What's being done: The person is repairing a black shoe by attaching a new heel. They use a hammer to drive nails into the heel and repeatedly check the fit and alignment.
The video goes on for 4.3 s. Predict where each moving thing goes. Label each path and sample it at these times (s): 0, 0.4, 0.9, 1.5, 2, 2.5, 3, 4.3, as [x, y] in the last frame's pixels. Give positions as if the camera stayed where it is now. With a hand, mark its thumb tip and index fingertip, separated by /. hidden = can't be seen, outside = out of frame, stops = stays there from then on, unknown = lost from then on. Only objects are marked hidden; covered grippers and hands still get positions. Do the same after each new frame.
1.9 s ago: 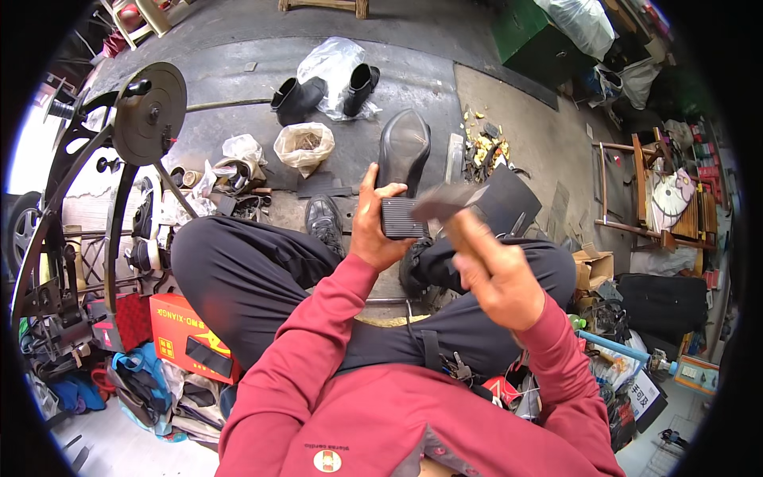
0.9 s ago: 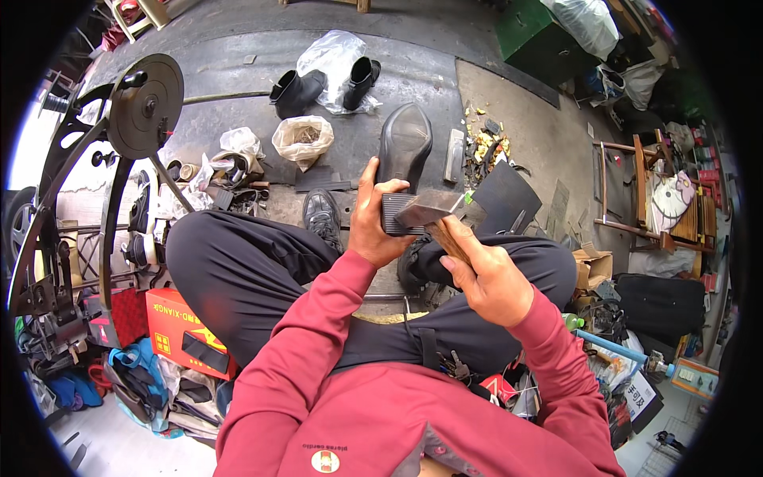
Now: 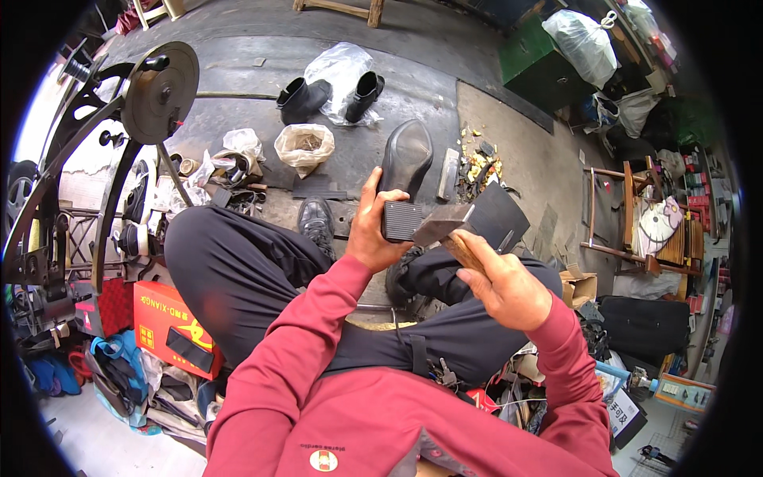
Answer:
hammer with wooden handle: [459, 242] [459, 236] [463, 226] [445, 253] [450, 245] [458, 228] [440, 221] [435, 248]
black shoe with ribbed heel pad: [405, 171] [406, 171] [404, 171] [402, 171] [403, 170] [404, 170] [404, 171] [398, 200]
left hand: [408, 238]/[405, 197] [409, 237]/[406, 197] [409, 238]/[404, 196] [411, 237]/[403, 195] [408, 234]/[402, 193] [409, 234]/[399, 192] [411, 237]/[399, 190] [300, 162]/[297, 159]
right hand: [463, 273]/[458, 230] [463, 265]/[462, 239] [464, 259]/[462, 233] [443, 274]/[441, 251] [446, 269]/[451, 249] [438, 247]/[440, 238] [417, 229]/[423, 219] [408, 269]/[412, 258]

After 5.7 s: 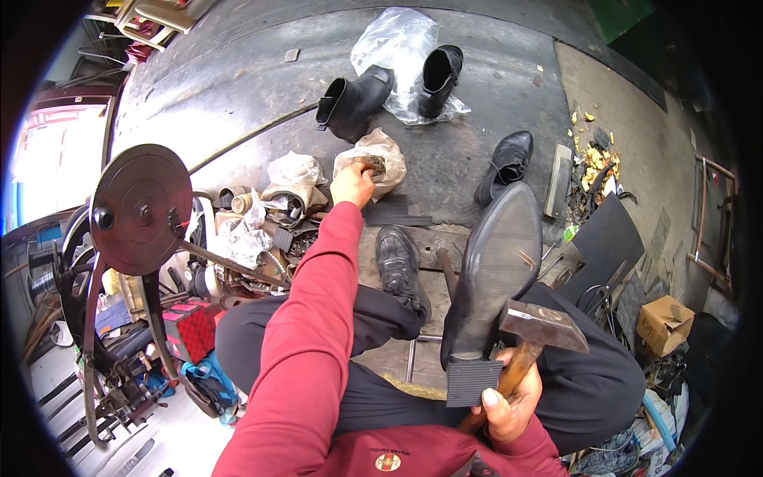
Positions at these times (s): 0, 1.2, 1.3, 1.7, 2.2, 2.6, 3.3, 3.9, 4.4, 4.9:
hammer with wooden handle: [522, 358] [523, 358] [522, 357] [522, 355] [536, 356] [518, 365] [545, 365] [530, 358] [510, 344] [502, 352]
black shoe with ribbed heel pad: [491, 279] [492, 279] [492, 279] [492, 278] [491, 277] [487, 290] [482, 299] [489, 290] [487, 278] [484, 284]
small metal nail: hidden hidden hidden hidden hidden [354, 154] [442, 333] [415, 342] [430, 360] [441, 359]
left hand: [369, 171]/[370, 168] [367, 164]/[363, 162] [368, 164]/[364, 162] [369, 166]/[366, 162] [358, 154]/[353, 157] [356, 152]/[355, 149] [444, 334]/[450, 331] [420, 344]/[419, 328] [422, 365]/[422, 351] [433, 366]/[435, 352]
right hand: [481, 395]/[497, 360] [483, 394]/[498, 360] [482, 393]/[498, 359] [483, 390]/[498, 355] [482, 379]/[515, 347] [483, 369]/[502, 352] [502, 354]/[539, 322] [477, 362]/[515, 323] [454, 364]/[498, 313] [447, 379]/[493, 322]

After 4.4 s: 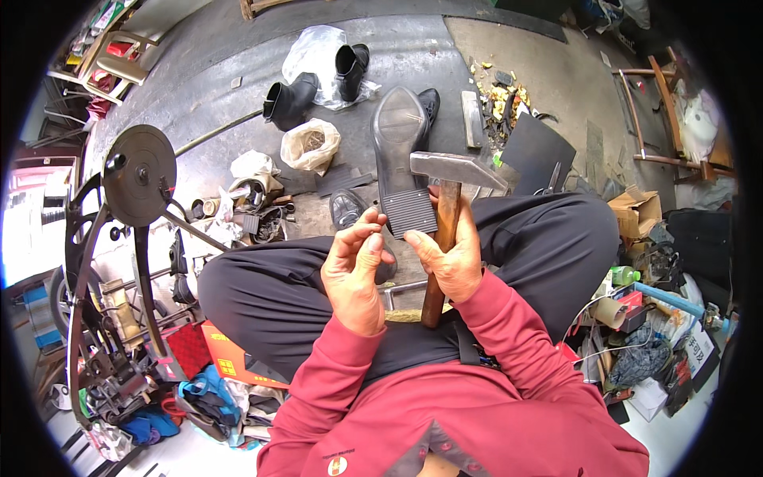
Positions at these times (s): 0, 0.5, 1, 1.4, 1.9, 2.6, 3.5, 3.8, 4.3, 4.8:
hammer with wooden handle: [448, 209] [442, 212] [438, 214] [490, 209] [451, 241] [470, 233] [464, 234] [466, 233] [447, 225] [473, 196]
small metal nail: [379, 231] [391, 233] [386, 237] [395, 234] [402, 229] [405, 218] [411, 217] hidden hidden hidden
left hand: [374, 237]/[369, 224] [386, 243]/[383, 227] [381, 245]/[378, 231] [392, 243]/[389, 230] [399, 233]/[395, 225] [403, 227]/[401, 217] [408, 229]/[404, 211] [434, 230]/[375, 172] [440, 213]/[401, 164] [442, 214]/[399, 162]
right hand: [405, 237]/[429, 191] [401, 246]/[423, 192] [399, 246]/[419, 196] [477, 235]/[473, 190] [473, 273]/[449, 212] [481, 266]/[463, 209] [478, 267]/[460, 207] [478, 266]/[461, 210] [470, 249]/[445, 184] [477, 235]/[465, 166]

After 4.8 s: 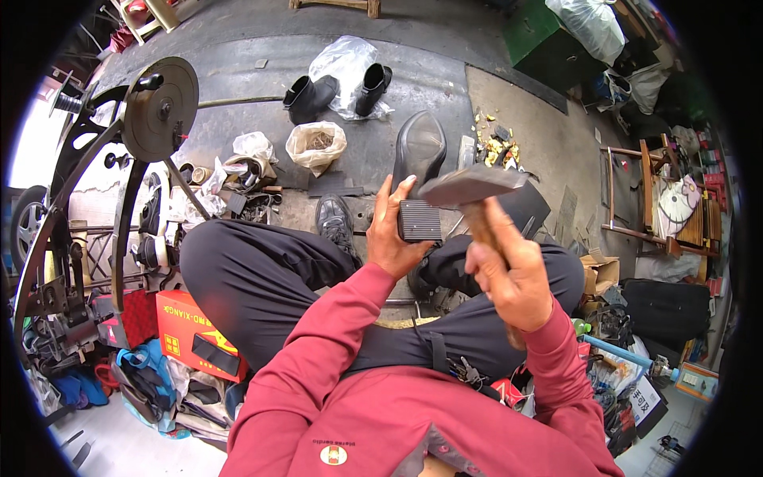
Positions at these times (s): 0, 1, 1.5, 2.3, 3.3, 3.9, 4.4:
hammer with wooden handle: [477, 217] [451, 232] [492, 213] [437, 238] [446, 235] [462, 231] [471, 225]
left hand: [431, 235]/[408, 179] [430, 232]/[415, 185] [432, 227]/[416, 189] [432, 230]/[418, 183] [424, 236]/[410, 177] [427, 238]/[413, 180] [440, 240]/[424, 185]
right hand: [473, 250]/[476, 192] [460, 260]/[461, 206] [473, 238]/[468, 212] [446, 254]/[446, 229] [459, 241]/[463, 219] [470, 257]/[467, 232] [488, 233]/[479, 223]

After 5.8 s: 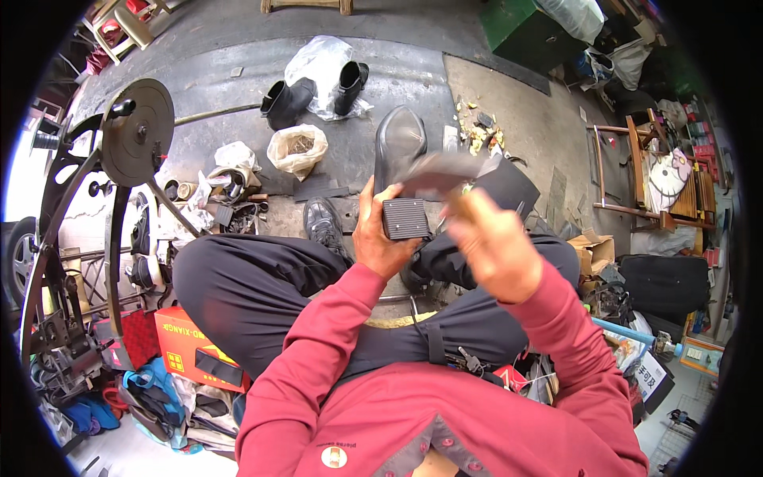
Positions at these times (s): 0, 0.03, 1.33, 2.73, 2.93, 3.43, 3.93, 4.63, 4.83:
hammer with wooden handle: [454, 199] [439, 219] [444, 218] [461, 213] [457, 216] [455, 199] [464, 203] [445, 211] [438, 219]
left hand: [418, 234]/[400, 184] [417, 233]/[401, 185] [417, 233]/[400, 188] [419, 232]/[406, 187] [420, 234]/[406, 187] [427, 231]/[411, 190] [435, 234]/[419, 192] [423, 233]/[406, 190] [422, 233]/[405, 190]
right hand: [455, 224]/[448, 204] [452, 239]/[446, 220] [445, 242]/[449, 225] [461, 236]/[459, 215] [463, 237]/[458, 217] [462, 203]/[467, 192] [465, 199]/[467, 187] [451, 240]/[443, 233] [448, 244]/[441, 226]

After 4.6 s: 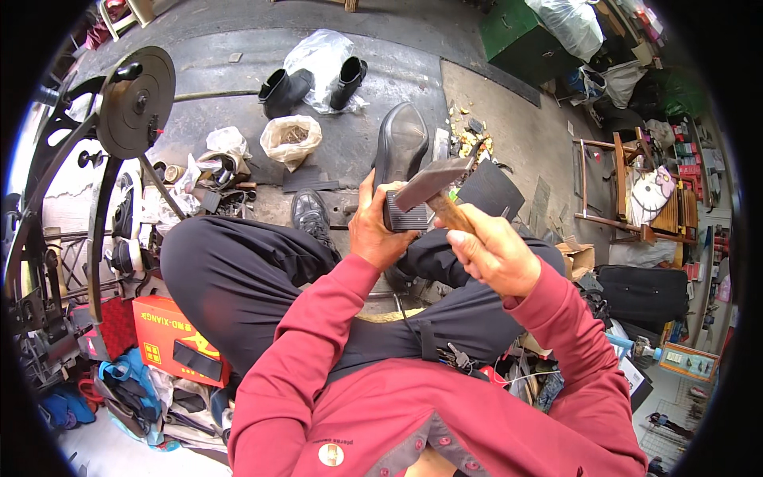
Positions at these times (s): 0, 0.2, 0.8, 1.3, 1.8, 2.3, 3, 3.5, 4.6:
hammer with wooden handle: [445, 206] [438, 213] [437, 226] [446, 213] [474, 215] [454, 230] [506, 214] [468, 237] [422, 224]
black shoe with ribbed heel pad: [401, 156] [400, 155] [402, 155] [401, 156] [398, 156] [398, 155] [397, 156] [396, 157] [356, 123]
left hand: [416, 229]/[403, 185] [415, 229]/[403, 185] [415, 228]/[402, 186] [413, 228]/[402, 186] [410, 227]/[401, 186] [407, 227]/[399, 184] [410, 226]/[399, 185] [405, 225]/[398, 184] [380, 101]/[365, 99]
right hand: [450, 234]/[440, 227] [447, 237]/[440, 220] [447, 240]/[442, 222] [450, 244]/[445, 226] [448, 246]/[453, 221] [440, 249]/[446, 227] [481, 237]/[482, 215] [466, 252]/[469, 239] [417, 204]/[416, 208]

